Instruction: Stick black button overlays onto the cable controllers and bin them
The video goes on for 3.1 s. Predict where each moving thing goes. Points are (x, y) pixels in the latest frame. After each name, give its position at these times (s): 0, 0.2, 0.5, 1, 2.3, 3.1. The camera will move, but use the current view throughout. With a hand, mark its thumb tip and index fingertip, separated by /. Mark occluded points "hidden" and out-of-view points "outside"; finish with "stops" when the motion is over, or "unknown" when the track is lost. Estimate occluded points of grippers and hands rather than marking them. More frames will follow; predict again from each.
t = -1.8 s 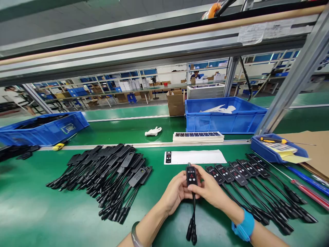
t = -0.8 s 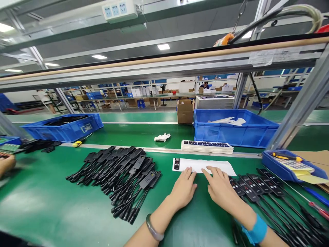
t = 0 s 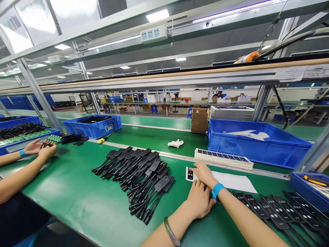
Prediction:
black cable controller: (162, 184) (162, 184) (162, 184) (185, 177) (223, 208) (224, 209)
black button overlay: (190, 174) (190, 174) (202, 167) (223, 192) (224, 204) (224, 205)
left hand: (217, 200)/(213, 184) (216, 201)/(214, 186) (191, 183)/(192, 175) (190, 181)/(185, 180) (231, 224)/(227, 201) (232, 222)/(227, 202)
right hand: (194, 168)/(193, 168) (192, 165)/(191, 168) (210, 164)/(209, 166) (232, 187)/(232, 192) (225, 192)/(226, 196) (223, 194)/(226, 198)

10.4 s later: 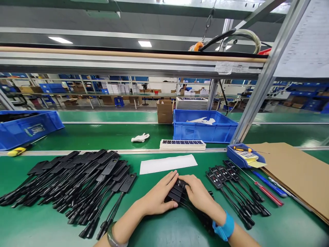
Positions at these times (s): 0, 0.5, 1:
left hand: (177, 208)/(179, 176) (177, 209)/(183, 181) (177, 215)/(184, 185)
right hand: (189, 185)/(178, 177) (204, 183)/(197, 172) (195, 189)/(193, 180)

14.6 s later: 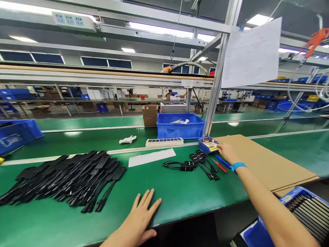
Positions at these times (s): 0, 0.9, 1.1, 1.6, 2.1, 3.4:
left hand: (151, 229)/(163, 200) (146, 230)/(160, 199) (146, 228)/(160, 199) (144, 227)/(160, 199) (146, 229)/(160, 200) (140, 226)/(160, 199)
right hand: (216, 146)/(217, 147) (216, 160)/(215, 153) (211, 171)/(211, 168) (210, 173)/(213, 167) (211, 174)/(213, 167) (209, 174)/(210, 168)

